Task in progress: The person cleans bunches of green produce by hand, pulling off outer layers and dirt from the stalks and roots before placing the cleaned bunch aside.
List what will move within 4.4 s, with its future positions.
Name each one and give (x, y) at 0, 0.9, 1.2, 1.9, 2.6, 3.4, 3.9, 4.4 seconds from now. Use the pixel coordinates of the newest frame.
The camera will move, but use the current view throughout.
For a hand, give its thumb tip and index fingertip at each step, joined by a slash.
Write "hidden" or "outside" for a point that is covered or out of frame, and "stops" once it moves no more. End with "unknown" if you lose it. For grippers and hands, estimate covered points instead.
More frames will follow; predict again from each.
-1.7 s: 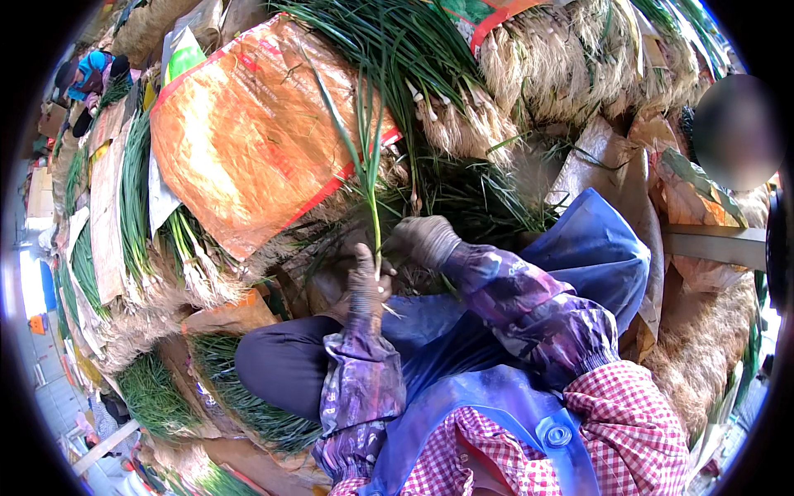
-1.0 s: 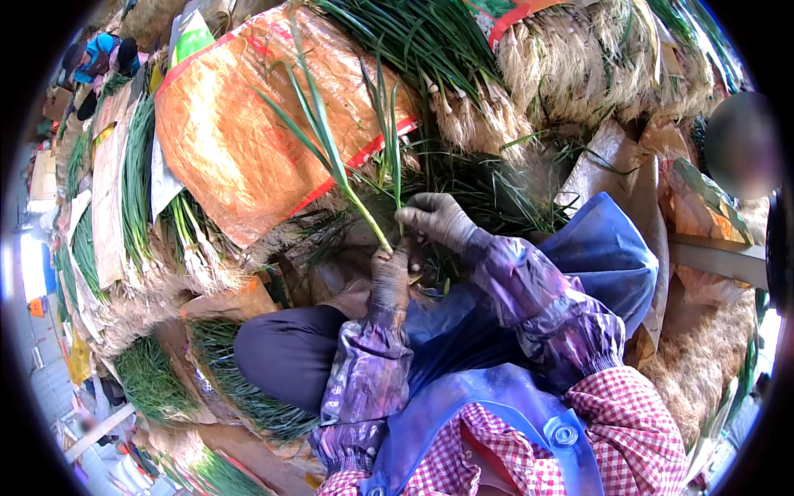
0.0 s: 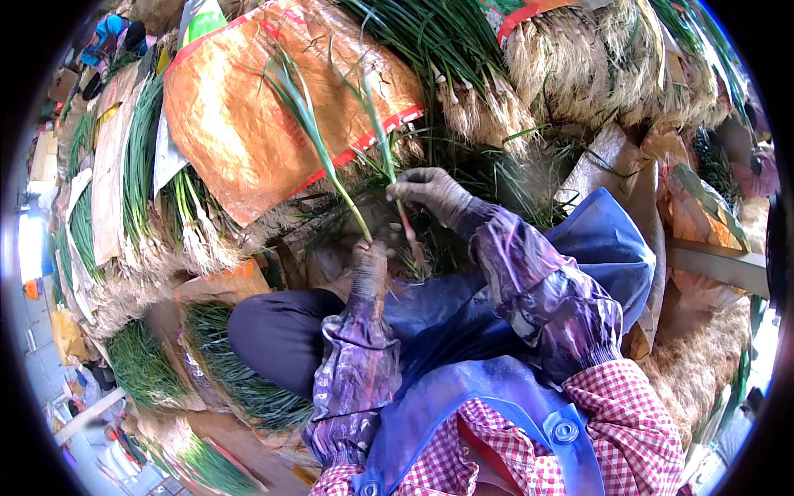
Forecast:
bunch of green garlic stalks: (333, 176) (330, 168) (309, 139) (340, 138) (291, 160) (377, 169) (338, 163) (361, 159)
left hand: (377, 231)/(381, 233) (348, 228)/(370, 250) (337, 207)/(373, 207) (401, 191)/(409, 196) (350, 210)/(372, 202) (409, 221)/(441, 216) (406, 198)/(413, 199) (409, 204)/(427, 208)
right hand: (391, 189)/(393, 195) (432, 231)/(430, 210) (430, 189)/(437, 183) (428, 168)/(431, 160) (438, 133)/(449, 125) (427, 165)/(409, 181) (473, 94)/(487, 91) (447, 165)/(442, 161)

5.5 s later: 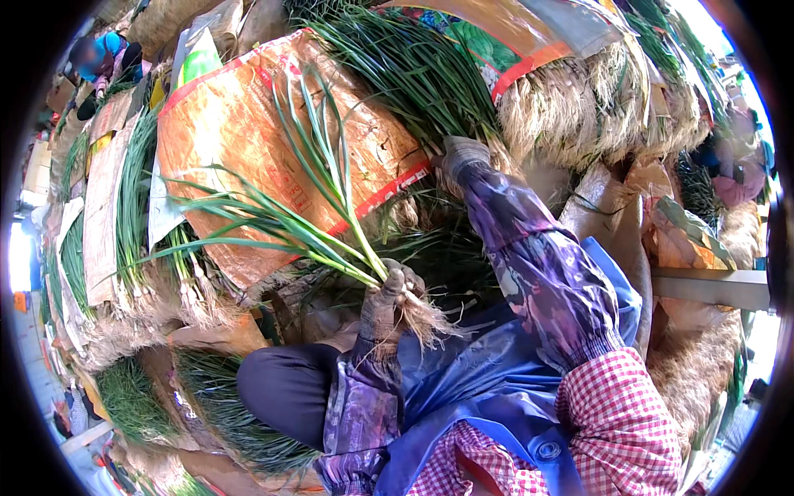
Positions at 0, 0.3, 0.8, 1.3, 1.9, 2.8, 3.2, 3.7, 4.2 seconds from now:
bunch of green garlic stalks: (333, 236) (353, 234) (362, 247) (355, 234) (315, 234) (347, 247) (344, 234) (359, 236) (333, 229)
left hand: (396, 272)/(399, 269) (409, 269)/(408, 271) (394, 287)/(414, 287) (396, 285)/(418, 287) (390, 273)/(391, 271) (406, 298)/(409, 286) (397, 292)/(396, 286) (410, 299)/(415, 295) (402, 279)/(397, 270)
right hand: (435, 154)/(445, 149) (415, 278)/(415, 273) (427, 238)/(423, 249) (403, 242)/(403, 245) (424, 173)/(434, 168) (445, 278)/(457, 282) (448, 223)/(446, 230) (422, 242)/(430, 235) (442, 219)/(445, 211)

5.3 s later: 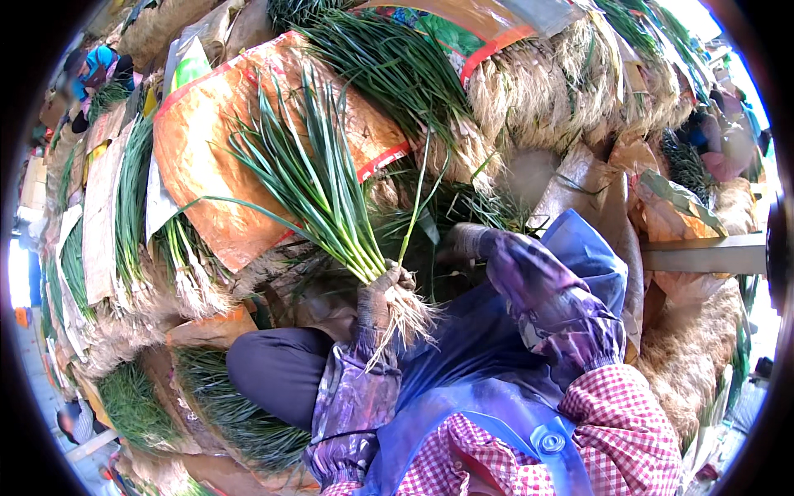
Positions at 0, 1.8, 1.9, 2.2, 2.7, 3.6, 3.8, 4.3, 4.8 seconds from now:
bunch of green garlic stalks: (335, 213) (322, 209) (316, 210) (322, 216) (318, 222) (296, 219) (305, 217) (327, 220) (331, 224)
left hand: (394, 269)/(391, 265) (391, 263)/(394, 256) (387, 260)/(391, 257) (396, 265)/(392, 264) (399, 273)/(390, 268) (361, 273)/(366, 247) (375, 268)/(375, 253) (394, 275)/(393, 271) (389, 282)/(394, 275)
right hand: (437, 237)/(445, 238) (438, 143)/(448, 144) (427, 164)/(436, 160) (413, 237)/(418, 229) (414, 208)/(413, 207) (453, 170)/(464, 163) (434, 195)/(442, 184) (406, 239)/(403, 240) (390, 236)/(388, 233)

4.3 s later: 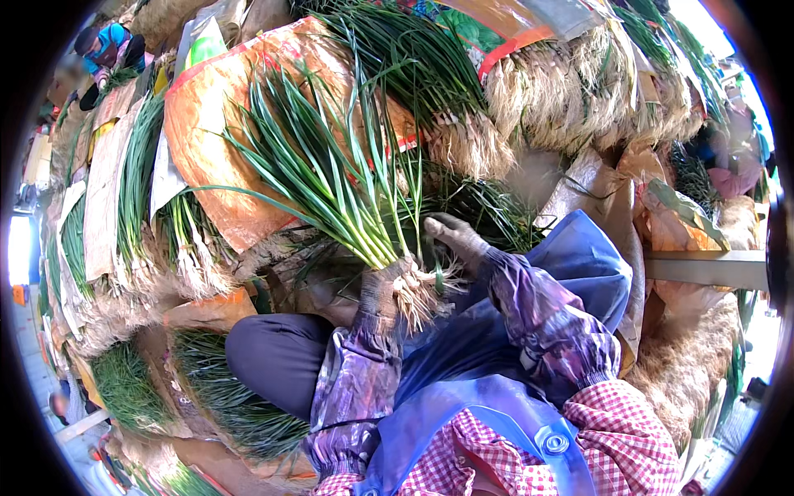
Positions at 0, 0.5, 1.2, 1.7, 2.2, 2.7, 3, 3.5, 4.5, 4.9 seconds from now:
bunch of green garlic stalks: (344, 201) (348, 205) (341, 205) (313, 203) (347, 207) (337, 208) (339, 210) (339, 205) (340, 170) (350, 169)
left hand: (407, 261)/(405, 257) (401, 268)/(407, 262) (384, 272)/(392, 263) (355, 271)/(362, 252) (407, 270)/(406, 261) (389, 272)/(390, 261) (385, 277)/(391, 263) (395, 273)/(397, 260) (413, 229)/(411, 220) (398, 245)/(406, 229)
right hand: (422, 226)/(418, 227) (405, 222)/(403, 220) (422, 167)/(419, 175) (427, 279)/(439, 275) (429, 202)/(432, 200) (474, 182)/(474, 192) (417, 237)/(415, 236) (429, 204)/(435, 209) (450, 188)/(444, 189) (440, 195)/(440, 196)

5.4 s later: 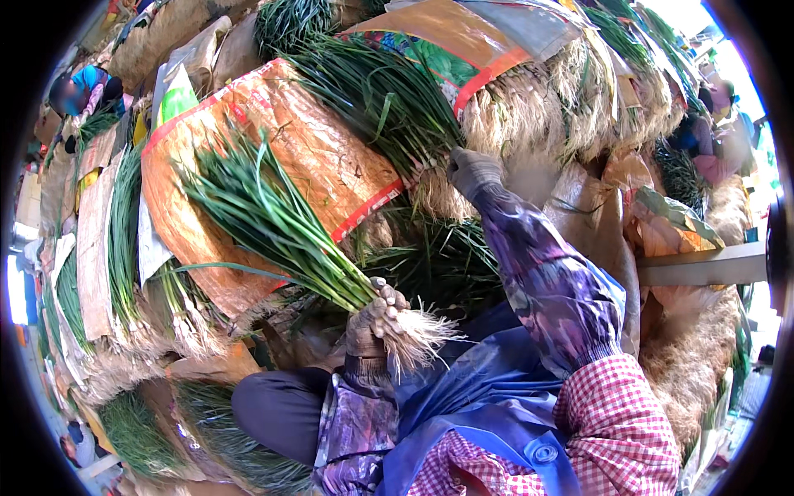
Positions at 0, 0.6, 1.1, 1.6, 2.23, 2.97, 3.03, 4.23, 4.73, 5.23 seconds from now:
bunch of green garlic stalks: (304, 242) (313, 241) (316, 251) (311, 265) (339, 256) (328, 263) (328, 266) (344, 262) (341, 268) (321, 262)
left hand: (382, 305)/(384, 282) (395, 300)/(396, 284) (395, 306)/(396, 292) (367, 335)/(377, 305) (406, 315)/(406, 306) (389, 330)/(399, 319) (387, 330)/(394, 322) (391, 327)/(402, 328) (390, 328)/(394, 300) (387, 329)/(388, 301)
right hand: (452, 165)/(460, 158) (442, 194)/(444, 192) (439, 227)/(442, 210) (439, 263)/(445, 256) (402, 277)/(409, 276) (411, 250)/(413, 251) (412, 256)/(413, 256) (399, 288)/(406, 282) (452, 267)/(464, 255) (426, 238)/(424, 230)

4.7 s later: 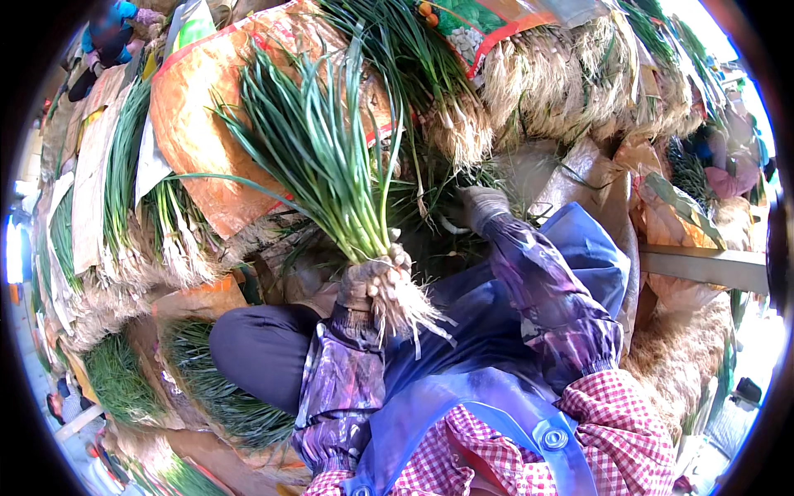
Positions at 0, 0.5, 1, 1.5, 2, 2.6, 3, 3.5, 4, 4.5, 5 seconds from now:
bunch of green garlic stalks: (340, 192) (320, 184) (318, 177) (326, 175) (316, 176) (327, 175) (316, 173) (323, 173) (328, 177) (322, 173) (323, 181)
left hand: (385, 258)/(391, 232) (382, 258)/(385, 231) (376, 247)/(386, 226) (387, 237)/(397, 240) (378, 252)/(379, 221) (373, 244)/(394, 242) (368, 244)/(387, 229) (374, 244)/(398, 238) (373, 236)/(399, 243) (365, 243)/(387, 226) (361, 249)/(388, 238)
right hand: (452, 211)/(465, 200) (430, 174)/(428, 168) (444, 120)/(457, 113) (403, 198)/(412, 187) (441, 226)/(442, 223) (416, 242)/(418, 235) (385, 188)/(394, 185) (435, 171)/(439, 167) (389, 216)/(395, 204) (396, 184)/(396, 187) (466, 156)/(461, 161)

